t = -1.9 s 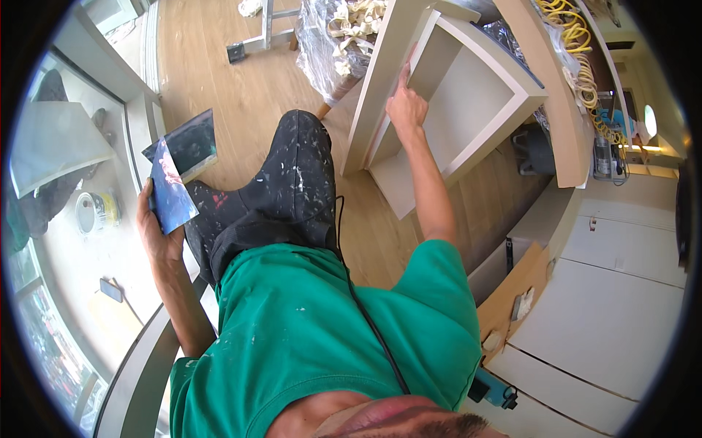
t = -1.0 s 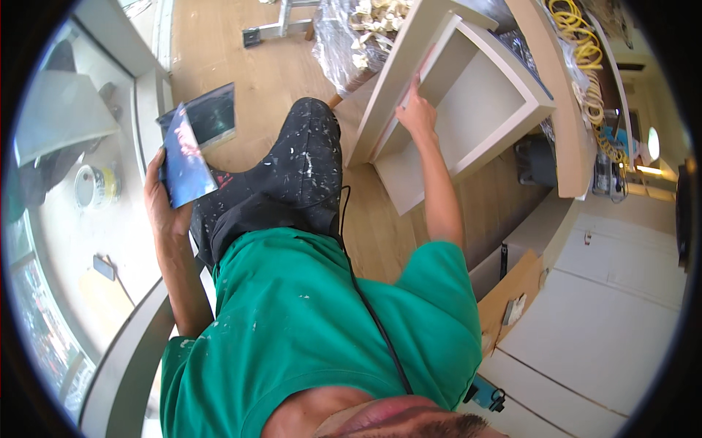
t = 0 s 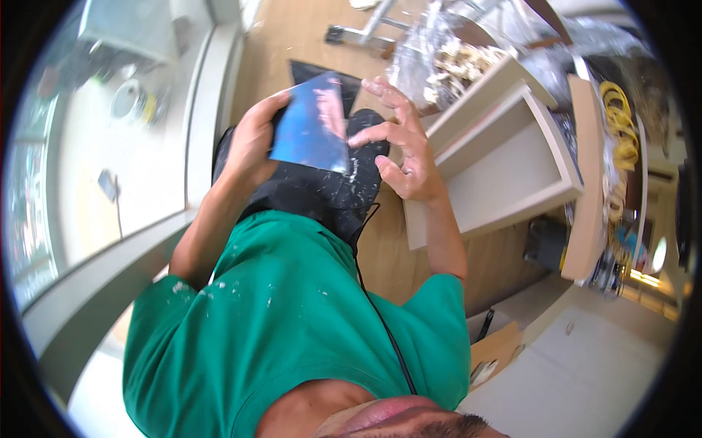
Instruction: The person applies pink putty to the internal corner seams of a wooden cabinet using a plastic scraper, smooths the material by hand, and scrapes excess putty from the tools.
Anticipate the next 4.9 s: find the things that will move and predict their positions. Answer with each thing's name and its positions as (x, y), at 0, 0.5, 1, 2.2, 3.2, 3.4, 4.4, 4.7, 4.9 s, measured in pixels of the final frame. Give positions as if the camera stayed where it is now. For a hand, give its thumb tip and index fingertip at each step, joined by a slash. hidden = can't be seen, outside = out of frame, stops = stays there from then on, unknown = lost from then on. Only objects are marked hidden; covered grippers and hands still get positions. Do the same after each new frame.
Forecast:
blue rectangular scraper: (314, 127) (249, 111) (246, 114) (245, 116) (303, 125) (309, 132) (299, 113) (308, 122) (308, 127)
dark scraper with white-stained edge: (327, 76) (280, 77) (280, 82) (276, 84) (318, 71) (314, 71) (313, 67) (309, 67) (314, 76)
left hand: (284, 94)/(305, 96) (222, 93)/(236, 88) (223, 98)/(236, 94) (221, 100)/(233, 97) (273, 90)/(294, 94) (278, 93)/(300, 94) (268, 84)/(287, 90) (278, 89)/(297, 90) (279, 94)/(300, 97)
right hand: (382, 161)/(359, 139) (460, 149)/(478, 129) (450, 142)/(480, 123) (456, 141)/(483, 121) (386, 149)/(362, 107) (368, 152)/(329, 119) (396, 145)/(369, 102) (367, 144)/(336, 113) (364, 147)/(333, 121)

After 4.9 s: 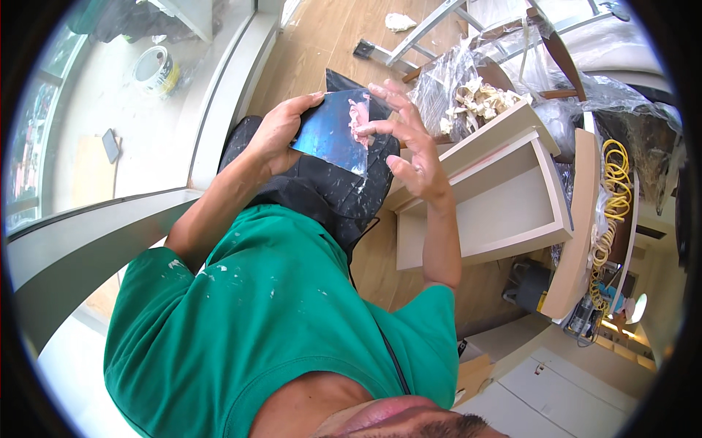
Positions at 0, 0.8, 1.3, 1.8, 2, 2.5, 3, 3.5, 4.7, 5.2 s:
blue rectangular scraper: (337, 131) (340, 131) (290, 111) (284, 110) (282, 110) (287, 110) (292, 112) (299, 95) (303, 85) (282, 89)
dark scraper with white-stained edge: (353, 85) (364, 96) (323, 90) (320, 88) (319, 88) (322, 90) (326, 92) (327, 73) (333, 67) (324, 73)
left hand: (318, 94)/(335, 102) (324, 97)/(341, 105) (273, 85)/(284, 88) (267, 86)/(281, 87) (266, 86)/(279, 88) (270, 85)/(282, 89) (277, 87)/(287, 91) (274, 73)/(292, 73) (281, 64)/(298, 64) (269, 67)/(281, 69)
right hand: (390, 161)/(367, 131) (428, 168)/(402, 139) (482, 164)/(503, 151) (502, 141)/(526, 136) (499, 142)/(525, 136) (505, 145)/(532, 135) (491, 154)/(520, 141) (502, 138)/(533, 129) (493, 146)/(526, 137) (472, 155)/(506, 148)

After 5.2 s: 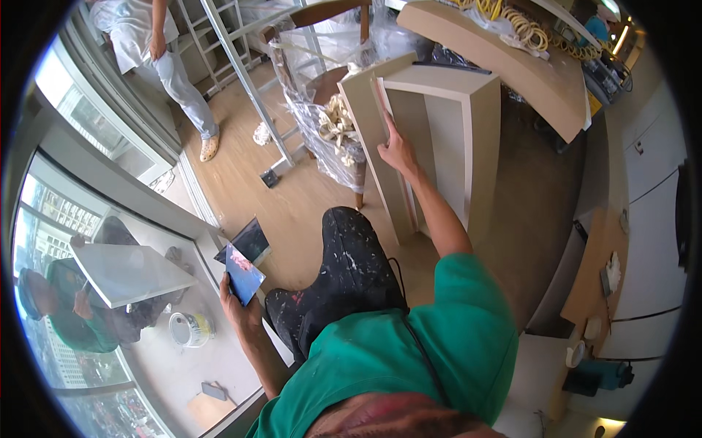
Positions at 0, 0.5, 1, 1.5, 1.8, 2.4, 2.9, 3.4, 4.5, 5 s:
blue rectangular scraper: (244, 276) (241, 277) (245, 279) (248, 278) (245, 277) (248, 280) (247, 283) (254, 278) (265, 272) (300, 274)
dark scraper with white-stained edge: (249, 242) (245, 243) (248, 246) (250, 246) (246, 246) (247, 248) (246, 251) (255, 247) (269, 242) (268, 242)
left hand: (223, 275)/(230, 268) (220, 278)/(228, 270) (224, 279)/(232, 272) (227, 279)/(234, 272) (224, 280)/(230, 272) (226, 283)/(232, 276) (226, 286)/(233, 279) (233, 279)/(240, 272) (240, 272)/(248, 265) (267, 266)/(283, 257)
right hand: (385, 144)/(390, 109) (377, 123)/(380, 87) (381, 123)/(383, 89) (389, 154)/(393, 122) (392, 141)/(393, 110) (382, 122)/(384, 90) (381, 116)/(383, 82) (396, 164)/(399, 131) (395, 228)/(387, 212) (326, 256)/(290, 230)

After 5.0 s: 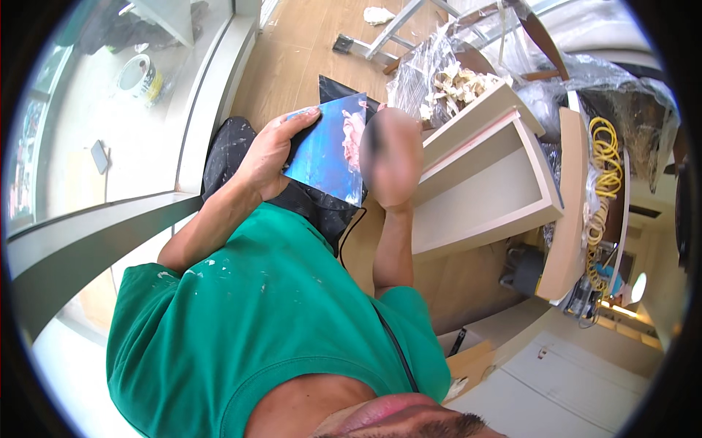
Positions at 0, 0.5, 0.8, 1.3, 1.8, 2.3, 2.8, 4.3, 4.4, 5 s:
blue rectangular scraper: (330, 148) (327, 154) (327, 151) (336, 139) (326, 116) (319, 98) (336, 109) (333, 112) (334, 113) (320, 97)
dark scraper with white-stained edge: (342, 92) (346, 93) (347, 91) (336, 82) (316, 65) (303, 60) (330, 61) (324, 65) (325, 66) (341, 55)
left hand: (315, 108)/(332, 117) (309, 110)/(331, 115) (309, 110)/(331, 117) (310, 100)/(331, 108) (294, 85)/(317, 91) (282, 78)/(305, 77) (305, 77)/(326, 84) (297, 85)/(320, 90) (301, 86)/(325, 91) (284, 69)/(308, 73)
right hand: (371, 163)/(380, 110) (359, 164)/(364, 120) (359, 168)/(361, 128) (372, 141)/(371, 98) (371, 144)/(370, 101) (354, 148)/(343, 110) (442, 151)/(387, 86) (356, 185)/(372, 102) (355, 187)/(372, 106) (399, 179)/(360, 144)

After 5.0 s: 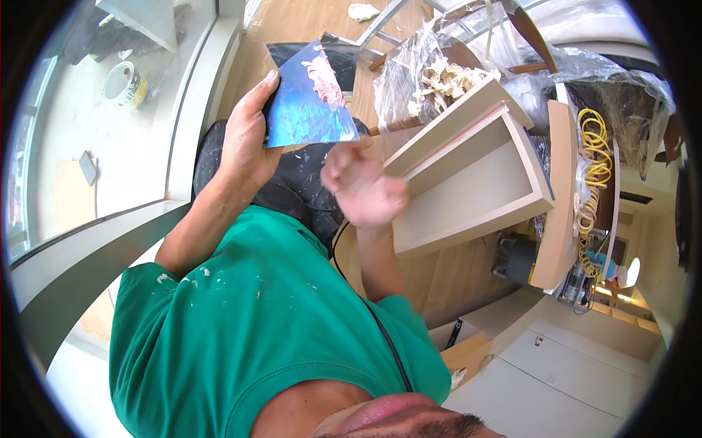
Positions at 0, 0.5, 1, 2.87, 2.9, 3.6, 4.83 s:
blue rectangular scraper: (308, 101) (329, 125) (329, 125) (313, 100) (316, 102) (329, 129) (317, 129)
dark scraper with white-stained edge: (329, 57) (340, 55) (334, 54) (366, 124) (366, 125) (373, 125) (369, 112)
left hand: (271, 73)/(295, 76) (312, 86)/(328, 79) (310, 87)/(324, 78) (299, 98)/(299, 116) (305, 102)/(303, 118) (332, 136)/(323, 139) (315, 124)/(302, 135)
right hand: (392, 180)/(351, 147) (417, 157)/(376, 137) (410, 156)/(374, 141) (382, 129)/(374, 129) (383, 130)/(373, 130) (386, 129)/(383, 129) (382, 118)/(380, 121)

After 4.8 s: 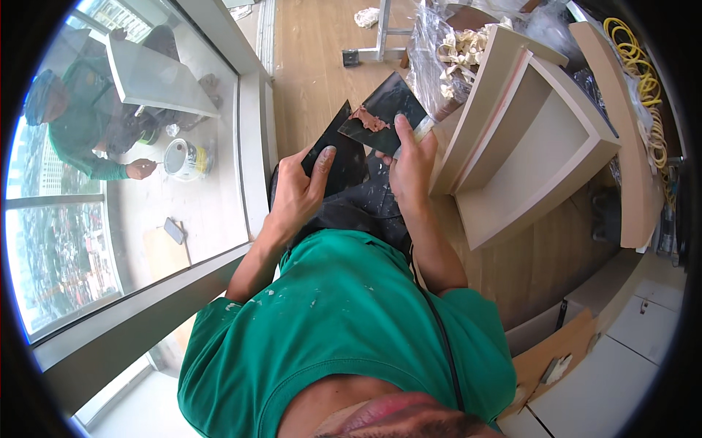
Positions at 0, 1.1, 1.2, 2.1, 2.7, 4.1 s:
blue rectangular scraper: (338, 151) hidden hidden (361, 89) (447, 23) (390, 20)
dark scraper with white-stained edge: (385, 116) (327, 127) (335, 123) (383, 131) hidden (431, 48)
left hand: (331, 148)/(329, 160) (313, 140)/(315, 147) (310, 136)/(315, 144) (336, 78)/(347, 86) (441, 9)/(437, 23) outside/(388, 6)
right hand: (399, 116)/(400, 120) (349, 121)/(349, 124) (355, 119)/(353, 120) (394, 128)/(394, 147) (462, 48)/(465, 44) (445, 43)/(448, 47)

